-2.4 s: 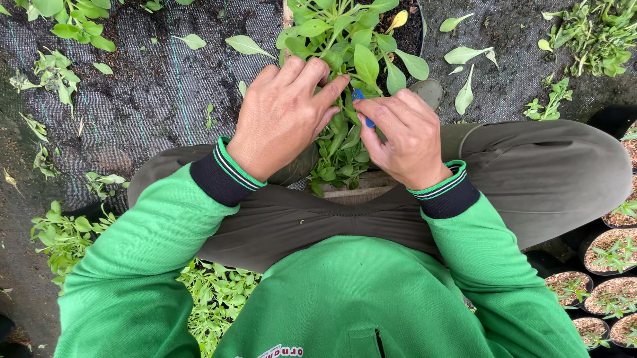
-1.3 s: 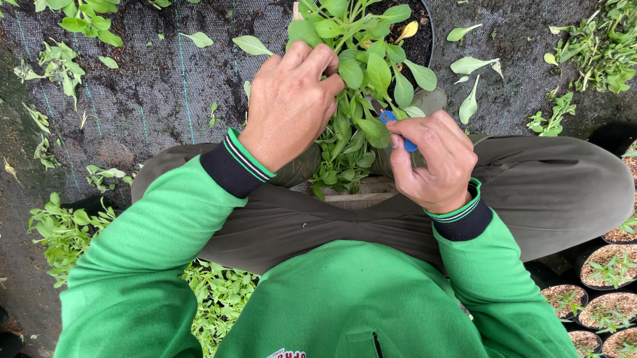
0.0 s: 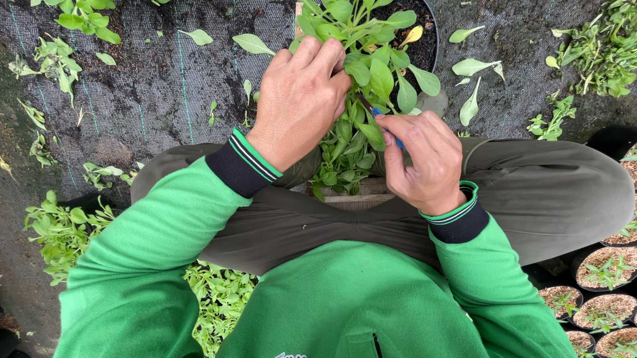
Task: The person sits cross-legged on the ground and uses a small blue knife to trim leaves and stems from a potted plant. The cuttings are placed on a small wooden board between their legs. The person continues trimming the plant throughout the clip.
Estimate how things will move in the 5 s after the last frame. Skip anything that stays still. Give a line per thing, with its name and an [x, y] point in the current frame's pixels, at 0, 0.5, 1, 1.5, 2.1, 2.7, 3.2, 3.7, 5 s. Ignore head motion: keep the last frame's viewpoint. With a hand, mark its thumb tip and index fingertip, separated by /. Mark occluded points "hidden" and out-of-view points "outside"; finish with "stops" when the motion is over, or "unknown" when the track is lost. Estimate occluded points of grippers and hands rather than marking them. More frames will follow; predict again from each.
small blue knife: [382, 120] [369, 110] [370, 111] [456, 131] [481, 155] [463, 165] [391, 158] [367, 135] [501, 134]
left hand: [342, 94]/[336, 88] [339, 97]/[336, 88] [339, 98]/[337, 88] [366, 180]/[353, 163] [360, 169]/[333, 165] [356, 138]/[342, 101] [345, 102]/[321, 66] [346, 102]/[322, 67] [388, 139]/[388, 126]
right hand: [390, 130]/[384, 120] [381, 126]/[372, 114] [383, 125]/[375, 114] [467, 138]/[465, 133] [490, 163]/[488, 157] [472, 169]/[468, 166] [408, 168]/[397, 161] [381, 151]/[368, 140] [497, 131]/[500, 126]

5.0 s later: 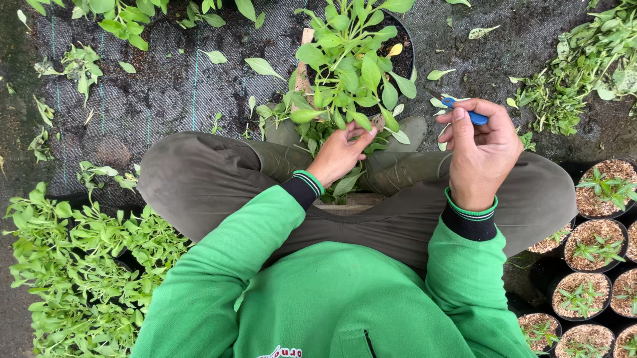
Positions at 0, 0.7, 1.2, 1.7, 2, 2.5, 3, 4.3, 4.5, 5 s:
small blue knife: [462, 110] [498, 95] [435, 40] [239, 146] [149, 194] [169, 191] [178, 195] [368, 70] [409, 44] [398, 58]
leafy plant in black pot: [356, 62] [273, 10] [115, 264] [216, 226] [187, 226] [188, 194] [201, 201] hidden hidden hidden
small wooden board stand: [307, 75] [307, 75] [307, 75] [307, 75] [307, 75] [307, 75] [307, 75] [307, 75] [307, 75] [346, 75]
left hand: [375, 129]/[375, 124] [234, 112]/[244, 87] [100, 321]/[108, 307] [214, 256]/[219, 245] [186, 257]/[192, 243] [207, 258]/[208, 253] [168, 262]/[155, 254] [117, 191]/[134, 167] [181, 93]/[208, 81] [310, 44]/[298, 23]
right hand: [459, 108]/[461, 104] [501, 101]/[498, 96] [460, 43]/[445, 49] [236, 98]/[226, 80] [153, 211]/[148, 198] [174, 200]/[178, 200] [173, 210]/[174, 197] outside [385, 67]/[396, 56] [378, 58]/[385, 76]

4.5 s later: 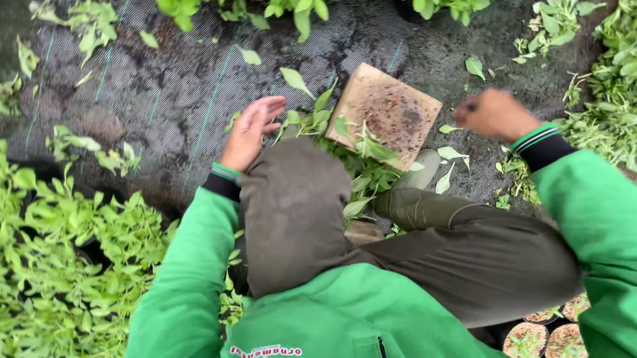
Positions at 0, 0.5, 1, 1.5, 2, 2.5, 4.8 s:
small blue knife: [471, 105] [448, 112] [477, 32] hidden hidden hidden hidden
small wooden board stand: [385, 116] [385, 119] [398, 47] [377, 67] stops
left hand: [267, 96]/[288, 90] [385, 81]/[369, 57] outside [339, 11]/[335, 4] [329, 100]/[312, 82] [289, 162]/[308, 152] [245, 173]/[238, 161]
right hand: [446, 119]/[452, 111] [432, 108]/[432, 124] [451, 15]/[451, 38] [386, 33]/[361, 14] [520, 138]/[502, 119] unknown

